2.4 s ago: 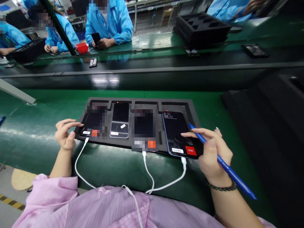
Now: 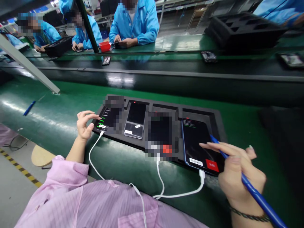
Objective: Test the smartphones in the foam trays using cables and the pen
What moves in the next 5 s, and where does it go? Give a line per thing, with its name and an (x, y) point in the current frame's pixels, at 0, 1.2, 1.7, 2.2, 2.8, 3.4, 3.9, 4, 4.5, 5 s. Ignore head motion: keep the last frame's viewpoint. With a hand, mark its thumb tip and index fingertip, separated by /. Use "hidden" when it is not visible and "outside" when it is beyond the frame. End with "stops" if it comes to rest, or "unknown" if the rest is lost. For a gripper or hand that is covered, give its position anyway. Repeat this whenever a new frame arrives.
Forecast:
blue pen: (247, 182) (240, 180) (238, 175) (244, 174) (243, 171) (242, 169) (250, 180) (254, 185) outside (209, 178)
left hand: (94, 124)/(99, 117) (95, 123)/(100, 115) (97, 123)/(102, 113) (100, 113)/(106, 107) (99, 112)/(107, 107) (97, 113)/(106, 107) (98, 113)/(105, 108) (100, 116)/(104, 109) (103, 135)/(97, 142) (149, 135)/(146, 121)
right hand: (226, 155)/(204, 149) (226, 158)/(203, 152) (226, 159)/(205, 153) (230, 155)/(211, 145) (232, 158)/(212, 146) (226, 155)/(210, 148) (232, 156)/(214, 145) (235, 156)/(216, 145) outside/(286, 181) (206, 169)/(196, 153)

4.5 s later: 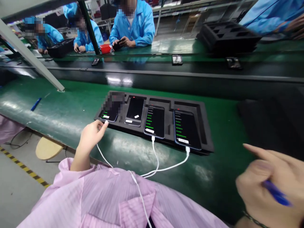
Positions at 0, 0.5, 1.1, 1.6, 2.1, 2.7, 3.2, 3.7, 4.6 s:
blue pen: (275, 193) (193, 150) (188, 142) (189, 132) (196, 149) (198, 135) (213, 139) (208, 140) (217, 155)
left hand: (108, 123)/(103, 130) (147, 121)/(145, 111) (159, 139)/(155, 126) (157, 126)/(152, 116) (150, 136)/(149, 125) (147, 121)/(139, 112) (108, 115)/(106, 108) (115, 113)/(113, 107) (109, 121)/(104, 126)
right hand: (252, 162)/(242, 144) (191, 143)/(184, 134) (187, 137)/(183, 127) (193, 134)/(187, 129) (199, 147)/(188, 141) (199, 135)/(193, 133) (207, 134)/(202, 127) (203, 134)/(196, 128) (204, 141)/(201, 146)

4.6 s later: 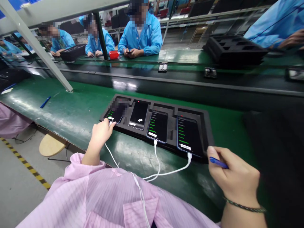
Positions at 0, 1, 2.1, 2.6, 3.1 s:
blue pen: (219, 163) (186, 154) (232, 147) (224, 159) (217, 169)
white multi-head charging cable: (138, 178) (134, 177) (115, 171) (97, 162) (91, 166)
black foam phone tray: (152, 122) (152, 122) (152, 122) (150, 122) (145, 142)
left hand: (113, 123)/(108, 126) (150, 142)/(143, 141) (110, 120)/(113, 128) (99, 112)/(97, 124) (86, 129)/(88, 137)
right hand: (206, 148)/(203, 153) (185, 157)/(185, 161) (212, 142)/(207, 146) unknown

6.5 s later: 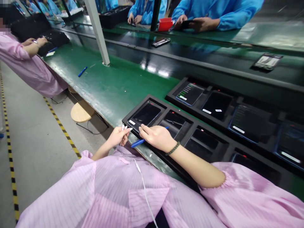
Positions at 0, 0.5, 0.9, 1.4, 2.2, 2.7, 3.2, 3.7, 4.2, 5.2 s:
blue pen: (138, 143) (140, 144) (139, 140) (182, 162) (182, 158) (201, 147) (204, 143) (218, 143) (255, 160) outside
white multi-head charging cable: (124, 134) (125, 135) (125, 133) (138, 164) (143, 174) (144, 175) (146, 177) (147, 180) (159, 198) (152, 194)
smartphone with white label: (202, 146) (202, 146) (202, 146) (215, 154) (221, 160) (203, 169) (196, 161) (200, 163) (201, 158) (201, 158)
smartphone with white label: (252, 168) (252, 168) (252, 168) (252, 168) (252, 168) (252, 168) (252, 168) (252, 168) (297, 227) outside
left hand: (134, 128)/(127, 136) (135, 129)/(129, 137) (135, 128)/(132, 136) (166, 160)/(161, 160) (189, 193)/(171, 182) (185, 184)/(172, 183) (190, 184)/(173, 184) (187, 185)/(174, 187) outside/(213, 224) (214, 213)/(208, 222)
right hand: (142, 130)/(140, 130) (139, 137)/(142, 134) (140, 136)/(142, 135) (189, 161)/(183, 162) (180, 154)/(184, 157) (197, 143)/(194, 145) (208, 144)/(207, 144) (220, 145)/(214, 147) (254, 161)/(247, 162) (284, 169)/outside

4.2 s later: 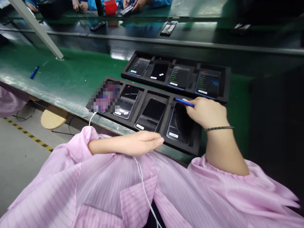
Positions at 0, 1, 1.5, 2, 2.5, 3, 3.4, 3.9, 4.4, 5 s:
blue pen: (184, 103) (203, 98) (190, 107) (189, 106) (182, 108) (185, 111) (172, 141) (156, 136) (184, 127) (197, 147)
white multi-head charging cable: (136, 160) (134, 161) (141, 165) (142, 165) (149, 169) (142, 165) (133, 147) stops
smartphone with white label: (181, 123) (185, 126) (180, 128) (181, 128) (178, 128) (179, 129) (181, 121) stops
left hand: (167, 141)/(151, 149) (163, 147)/(159, 155) (173, 154)/(177, 156) (176, 153)/(177, 154) (174, 159)/(183, 153) (182, 158)/(179, 160) (109, 106)/(111, 96) (104, 95)/(105, 85) unknown
right hand: (183, 102)/(183, 106) (194, 100)/(205, 113) (184, 106)/(189, 109) (184, 107)/(189, 108) (180, 107)/(181, 111) (185, 107)/(185, 109) (169, 130)/(160, 124) (157, 125)/(147, 120) (182, 119)/(172, 111) (188, 135)/(178, 133)

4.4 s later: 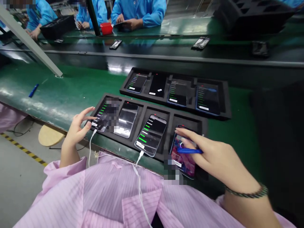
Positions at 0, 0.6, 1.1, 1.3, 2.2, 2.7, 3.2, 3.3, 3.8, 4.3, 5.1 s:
blue pen: (190, 151) (208, 176) (207, 159) (200, 160) (198, 163) (210, 185) (216, 168) (214, 172) outside (254, 111) (237, 105)
right hand: (187, 142)/(175, 131) (196, 161)/(184, 157) (198, 153)/(191, 147) (190, 150)/(183, 141) (187, 149)/(179, 143) (196, 166)/(186, 163) (211, 156)/(202, 150) (207, 158)/(195, 153) (289, 155)/(268, 137) (255, 94)/(238, 103) (229, 96)/(222, 100)

